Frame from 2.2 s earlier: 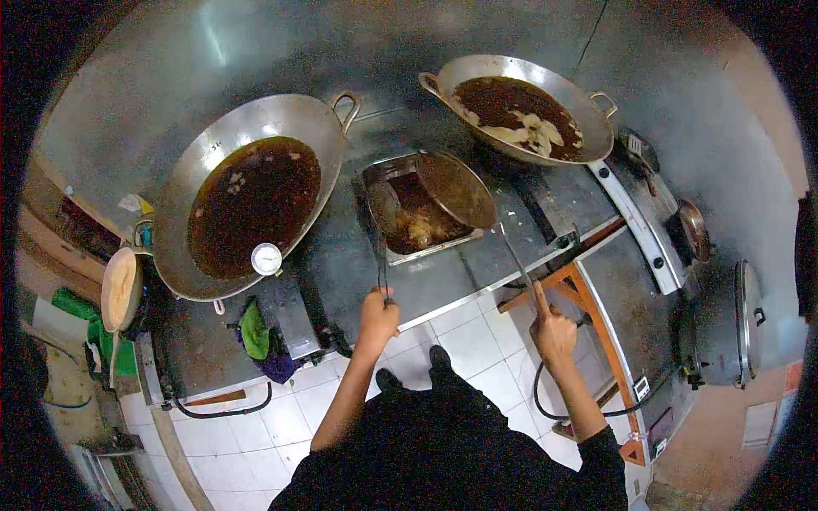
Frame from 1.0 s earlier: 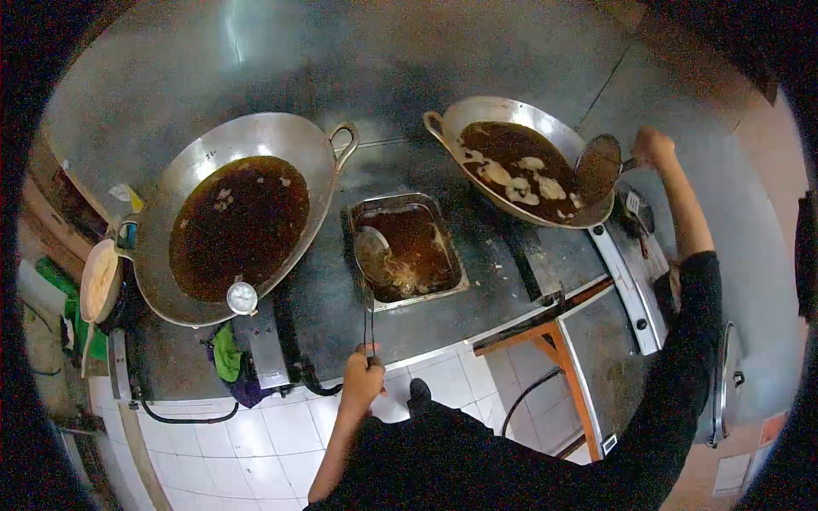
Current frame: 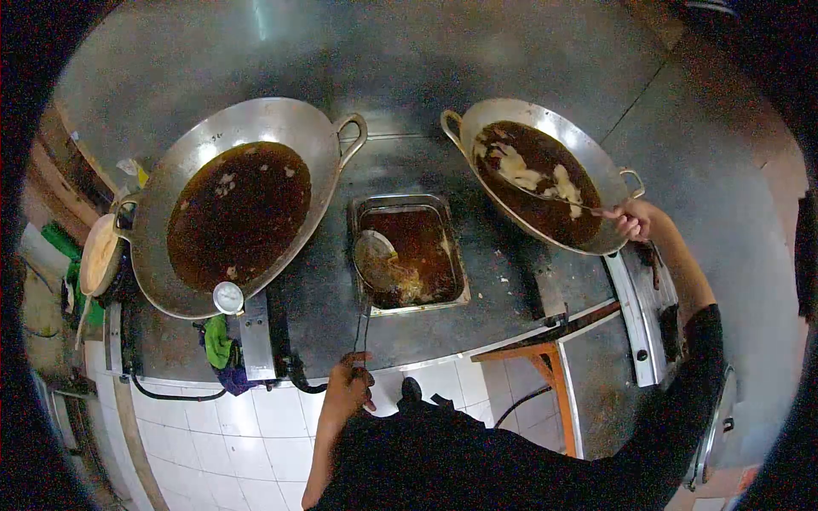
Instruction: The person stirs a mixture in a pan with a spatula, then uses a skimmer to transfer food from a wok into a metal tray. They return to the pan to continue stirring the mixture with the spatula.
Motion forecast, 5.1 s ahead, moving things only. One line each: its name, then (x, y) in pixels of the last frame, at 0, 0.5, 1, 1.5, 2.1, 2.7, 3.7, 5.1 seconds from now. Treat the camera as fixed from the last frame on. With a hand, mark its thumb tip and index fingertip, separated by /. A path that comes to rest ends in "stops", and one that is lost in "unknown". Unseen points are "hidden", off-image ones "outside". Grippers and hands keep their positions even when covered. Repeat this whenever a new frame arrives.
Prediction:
large round mesh skimmer: (521, 183) (532, 153) (555, 143) (584, 122) (574, 159) (522, 172) (429, 261) (456, 283)
small skimmer with wire handle: (376, 261) (374, 267) (371, 273) (366, 262) (367, 278) (354, 278) (360, 271) (388, 266)
left hand: (364, 377)/(367, 357) (370, 382)/(372, 366) (370, 380)/(371, 367) (366, 369)/(368, 356) (359, 376)/(363, 363) (354, 374)/(359, 364) (357, 369)/(357, 350) (365, 377)/(362, 376)
right hand: (611, 213)/(602, 214) (589, 198)/(587, 201) (602, 197)/(599, 200) (651, 203)/(643, 206) (635, 264)/(634, 264) (594, 321)/(596, 304) (510, 410)/(508, 380) (514, 433)/(519, 404)

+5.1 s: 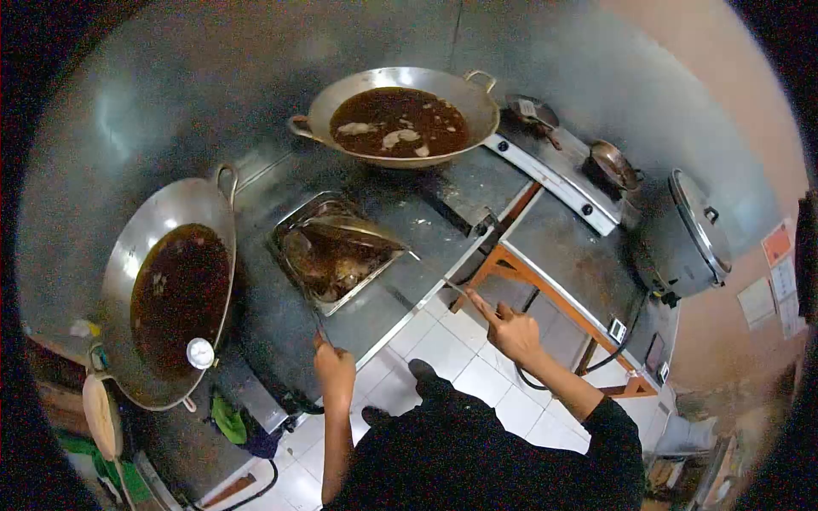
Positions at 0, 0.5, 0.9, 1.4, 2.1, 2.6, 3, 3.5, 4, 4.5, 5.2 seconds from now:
large round mesh skimmer: (358, 233) (357, 163) (450, 55) (463, 111) (388, 121) (375, 100) (372, 82) (372, 70) (373, 67) (368, 88) (391, 72)
small skimmer with wire handle: (300, 253) (300, 249) (296, 254) (290, 246) (294, 246) (295, 250) (303, 260) (295, 264) (287, 279) (274, 297) (286, 280)
left hand: (339, 354)/(337, 356) (341, 356)/(334, 348) (346, 358)/(338, 348) (346, 349)/(327, 332) (353, 342)/(336, 331) (349, 344)/(334, 329) (348, 347)/(338, 334) (339, 350)/(329, 339) (333, 355)/(325, 345) (330, 351)/(323, 349) (341, 355)/(328, 344)
right hand: (497, 326)/(476, 294) (511, 289)/(496, 251) (520, 88)/(516, 74) (501, 63)/(504, 65) (466, 109)/(463, 112) (452, 102)/(451, 105) (451, 93)/(451, 98) (462, 84)/(471, 85) (494, 82)/(483, 93) (508, 96)/(492, 104) (508, 118)/(495, 121)

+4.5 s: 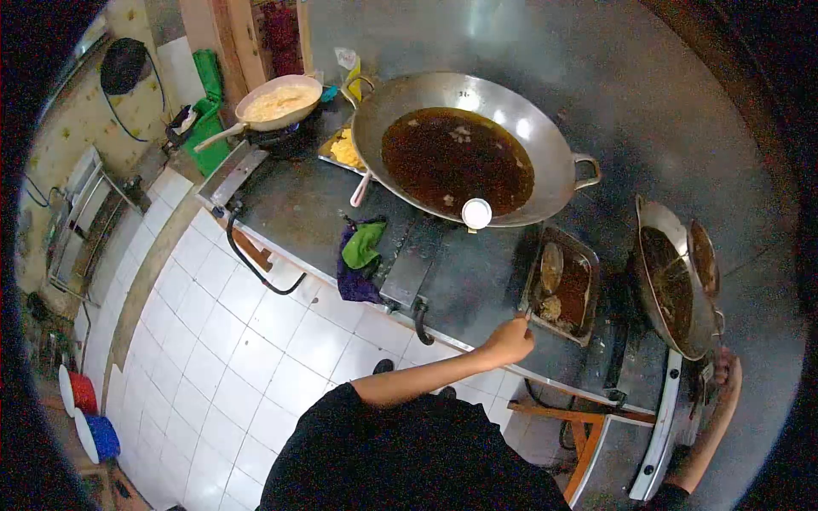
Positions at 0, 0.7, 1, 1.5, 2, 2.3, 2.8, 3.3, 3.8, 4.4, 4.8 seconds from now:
large round mesh skimmer: (703, 258) (716, 266) (690, 295) (661, 258) (625, 268) (592, 292) (611, 290) (613, 286) (601, 305) (619, 301) (675, 263)
small skimmer with wire handle: (551, 267) (559, 273) (566, 273) (557, 264) (555, 269) (559, 259) (568, 242) (570, 249) (560, 256) (561, 257) (554, 249)
left hand: (528, 334)/(520, 326) (527, 344)/(525, 328) (527, 348)/(528, 336) (538, 338)/(533, 331) (539, 344)/(533, 332) (534, 349)/(532, 335) (538, 347)/(538, 332) (553, 347)/(552, 332) (536, 343)/(534, 333) (541, 349)/(540, 337) (529, 329)/(528, 322)
right hand: (734, 355)/(725, 348) (720, 365)/(715, 358) (698, 375)/(696, 380) (640, 389)/(646, 387) (592, 409)/(608, 397) (563, 427)/(581, 409) (566, 421)/(576, 413) (569, 419)/(576, 413) (572, 438)/(579, 430) (575, 438)/(580, 433) (632, 413)/(638, 407)

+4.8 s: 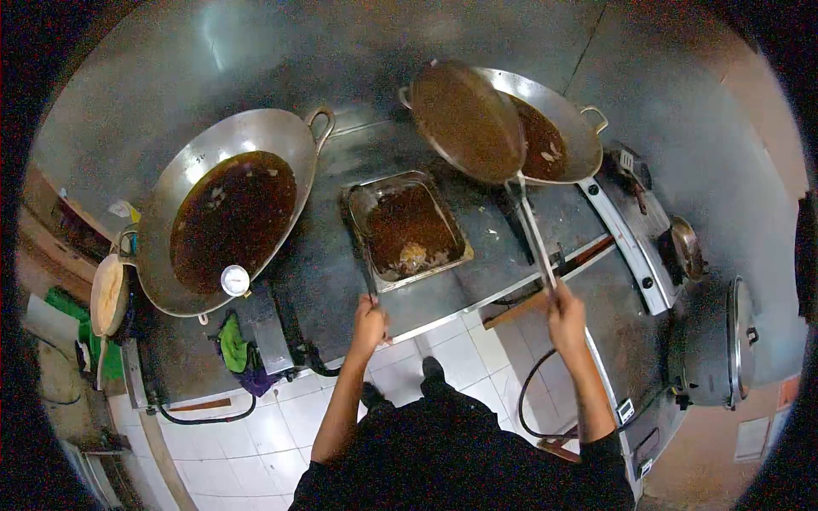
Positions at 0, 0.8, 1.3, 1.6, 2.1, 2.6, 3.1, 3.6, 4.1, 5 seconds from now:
large round mesh skimmer: (468, 121) (557, 128) (513, 127) (500, 123) (482, 98) (486, 74) (475, 105) (506, 112) (483, 102) (501, 83)
left hand: (379, 309)/(375, 303) (389, 327)/(384, 327) (394, 324)/(389, 330) (366, 336)/(368, 340) (330, 391)/(334, 385) (249, 422)/(256, 419) (152, 417)/(152, 424) (154, 411)/(156, 412) (159, 422)/(165, 424) (344, 386)/(351, 395)
right hand: (552, 297)/(556, 284) (615, 130)/(617, 134) (590, 140)/(581, 139) (583, 141)/(574, 137) (567, 132)/(560, 131) (602, 126)/(586, 124) (572, 132)/(564, 147) (584, 146)/(575, 147) (570, 141)/(556, 140) (575, 203)/(577, 205)

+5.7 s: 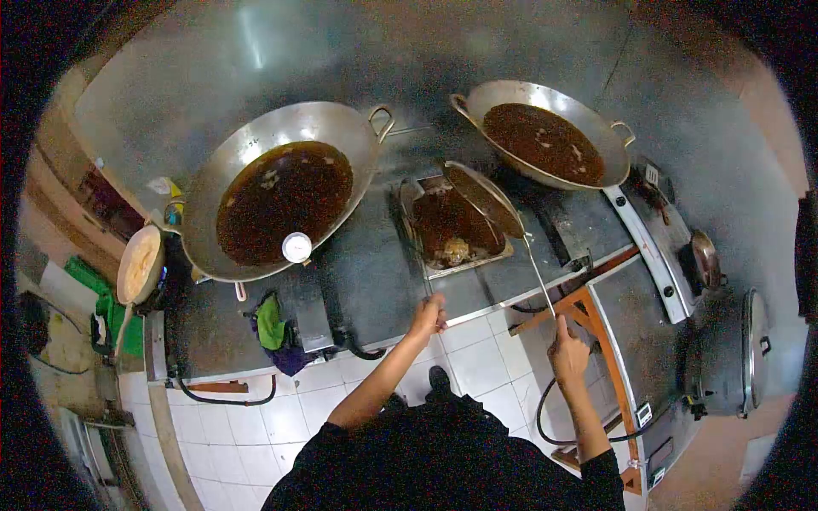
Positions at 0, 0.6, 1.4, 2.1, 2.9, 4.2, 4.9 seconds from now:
large round mesh skimmer: (484, 199) (484, 185) (599, 150) hidden hidden (615, 121) (604, 169)
left hand: (438, 297)/(442, 305) (425, 343)/(432, 342) (206, 396)/(209, 400) (175, 389)/(175, 392) unknown
right hand: (562, 341)/(561, 315) (570, 328)/(570, 303) (627, 116)/(637, 108) (581, 100)/(589, 103) unknown

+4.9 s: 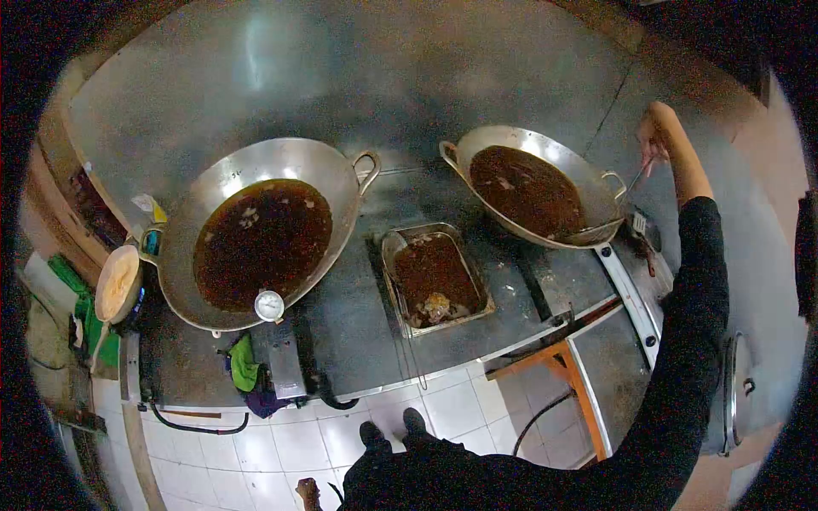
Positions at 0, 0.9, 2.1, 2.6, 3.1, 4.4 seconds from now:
large round mesh skimmer: (593, 233) (509, 177) (535, 145) (540, 151) (533, 185) (527, 192)
left hand: (310, 478)/(311, 482) (336, 498)/(340, 500) (320, 500)/(320, 501) (314, 495)/(315, 497) (314, 493)/(316, 497) (302, 487)/(303, 488)
right hand: (649, 174)/(654, 175) (578, 192)/(576, 200) (594, 185)/(597, 191) (610, 193)/(613, 201) (605, 224)/(600, 227) (599, 240)/(607, 248)

